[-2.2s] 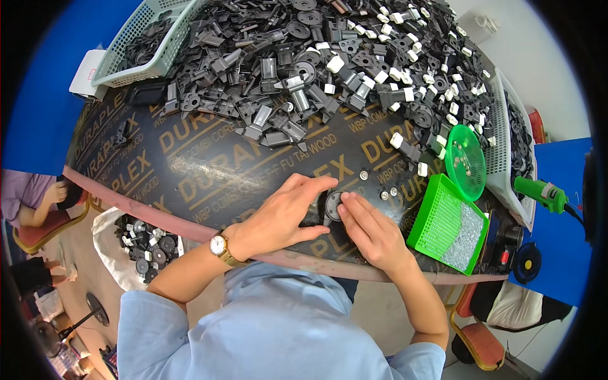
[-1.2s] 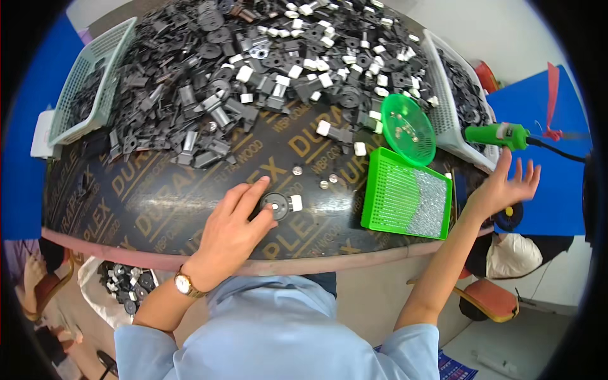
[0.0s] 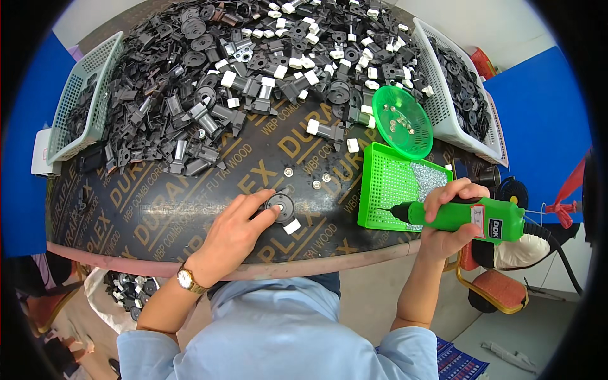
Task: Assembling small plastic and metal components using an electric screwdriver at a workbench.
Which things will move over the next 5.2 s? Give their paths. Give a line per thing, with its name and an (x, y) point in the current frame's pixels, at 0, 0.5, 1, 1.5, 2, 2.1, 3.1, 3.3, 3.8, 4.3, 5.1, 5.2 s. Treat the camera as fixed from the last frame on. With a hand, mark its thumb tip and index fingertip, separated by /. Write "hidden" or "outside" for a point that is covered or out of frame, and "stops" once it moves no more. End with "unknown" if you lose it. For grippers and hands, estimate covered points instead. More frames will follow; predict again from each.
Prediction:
green electric screwdriver: (465, 218) (465, 214) (463, 217) (464, 222) (471, 213) (447, 194) (422, 172) (420, 174) (392, 130) (486, 197) (462, 211) (462, 211)
black pulley assembly with white tip: (281, 209) (282, 209) (287, 200) (293, 195) (303, 192) (305, 192) (307, 192) (305, 191) (309, 190) (301, 191) stops
left hand: (260, 225)/(274, 210) (282, 243)/(276, 215) (285, 229)/(286, 208) (287, 224)/(287, 206) (294, 221)/(300, 199) (295, 220)/(303, 197) (296, 219)/(304, 196) (296, 217)/(303, 197) (301, 220)/(307, 194) (296, 221)/(303, 194) (293, 221)/(305, 190) (294, 222)/(307, 191)
right hand: (480, 235)/(461, 187) (479, 228)/(461, 185) (472, 218)/(465, 188) (435, 206)/(450, 191) (477, 217)/(463, 170) (449, 209)/(429, 141) (411, 186)/(391, 126) (408, 187)/(388, 127) (320, 139)/(339, 119) (478, 213)/(459, 154) (445, 225)/(441, 180) (443, 219)/(443, 179)

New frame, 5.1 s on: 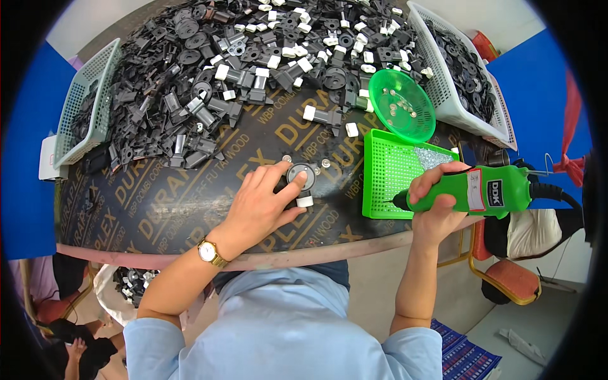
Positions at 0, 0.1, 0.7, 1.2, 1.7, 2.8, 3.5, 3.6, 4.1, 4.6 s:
green electric screwdriver: (467, 191) (469, 191) (423, 140) (479, 199) (471, 200) (413, 143) (375, 98) (380, 96) (477, 205) (472, 206)
black pulley assembly with white tip: (301, 179) (302, 179) (310, 178) (307, 178) (305, 177) (311, 178) (313, 178) (314, 179) (299, 184) (294, 192)
left hand: (295, 210)/(305, 177) (297, 211)/(307, 178) (300, 210)/(314, 175) (298, 210)/(310, 177) (297, 210)/(309, 177) (302, 211)/(314, 176) (306, 208)/(314, 175) (307, 207)/(315, 174) (298, 200)/(299, 183) (296, 208)/(290, 192)
right hand: (449, 205)/(444, 160) (447, 199)/(446, 158) (407, 167)/(366, 89) (481, 223)/(462, 157) (470, 219)/(455, 165) (397, 188)/(359, 91) (276, 124)/(309, 90) (294, 121)/(324, 84) (478, 222)/(463, 166) (465, 226)/(458, 169)

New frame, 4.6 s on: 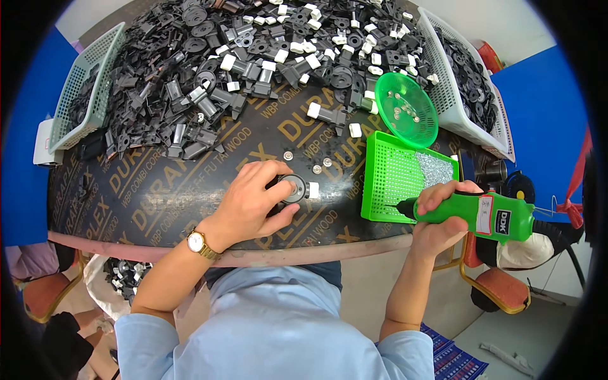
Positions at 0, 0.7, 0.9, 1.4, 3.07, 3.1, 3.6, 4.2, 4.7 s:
green electric screwdriver: (471, 213) (418, 174) (401, 173) (387, 142) (502, 109) stops
black bracket with white tip: (330, 116) (330, 116) (330, 116) (330, 116) (279, 165) (270, 178) (265, 194) (265, 196) (272, 195)
small metal bearing: hidden hidden hidden hidden (321, 170) (320, 171) (320, 171) (276, 191) (279, 195)
left hand: (293, 206)/(289, 189) (301, 208)/(297, 175) (303, 208)/(298, 176) (310, 209)/(297, 181) (282, 154)/(274, 155) (272, 172)/(263, 173) (265, 210)/(257, 185) (262, 208)/(260, 188) (263, 209)/(261, 189)
right hand: (464, 232)/(459, 176) (429, 248)/(376, 118) (395, 250)/(358, 118) (313, 170)/(331, 115) (328, 176)/(327, 165) (325, 176)/(324, 166) (326, 171)/(328, 167) (279, 194)/(282, 188) (288, 219)/(271, 197)

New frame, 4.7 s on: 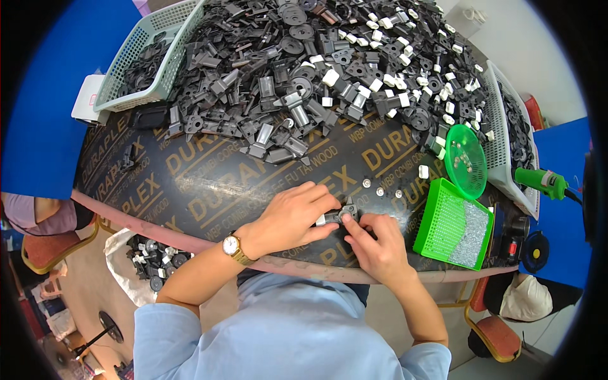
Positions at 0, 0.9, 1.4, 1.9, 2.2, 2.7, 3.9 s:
black bracket with white tip: (342, 215) (344, 215) (341, 212) (338, 214) (338, 214) (340, 219) (336, 233)
black plastic disc: hidden hidden hidden (398, 147) (393, 146) (365, 211) (344, 216)
left hand: (330, 226)/(334, 207) (332, 227)/(336, 208) (330, 213)/(329, 191) (320, 198)/(322, 186) (319, 214)/(318, 205) (322, 251)/(328, 235) (324, 240)/(334, 222)
right hand: (349, 239)/(344, 217) (350, 240)/(347, 217) (419, 143)/(424, 139) (405, 155)/(407, 145) (397, 158)/(399, 148) (375, 222)/(372, 200) (346, 236)/(346, 229)

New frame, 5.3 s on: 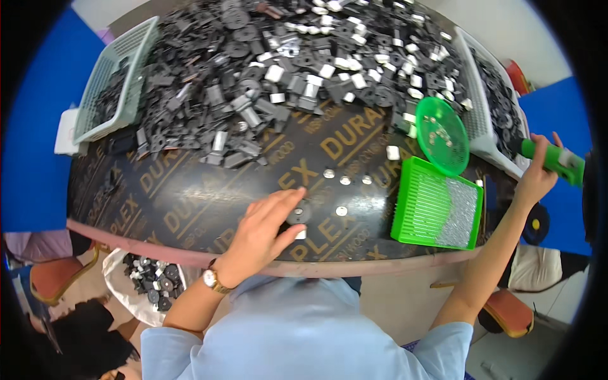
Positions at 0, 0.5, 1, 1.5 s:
green electric screwdriver: (555, 160) (508, 225) (489, 259) (504, 253)
black bracket with white tip: (300, 226) (299, 231) (300, 218) (294, 211)
left hand: (300, 230)/(304, 193) (297, 234)/(295, 201) (297, 231)/(296, 192) (297, 229)/(290, 187)
right hand: (537, 140)/(548, 133) (481, 219)/(490, 190) (490, 250)/(497, 215) (489, 217)/(492, 187)

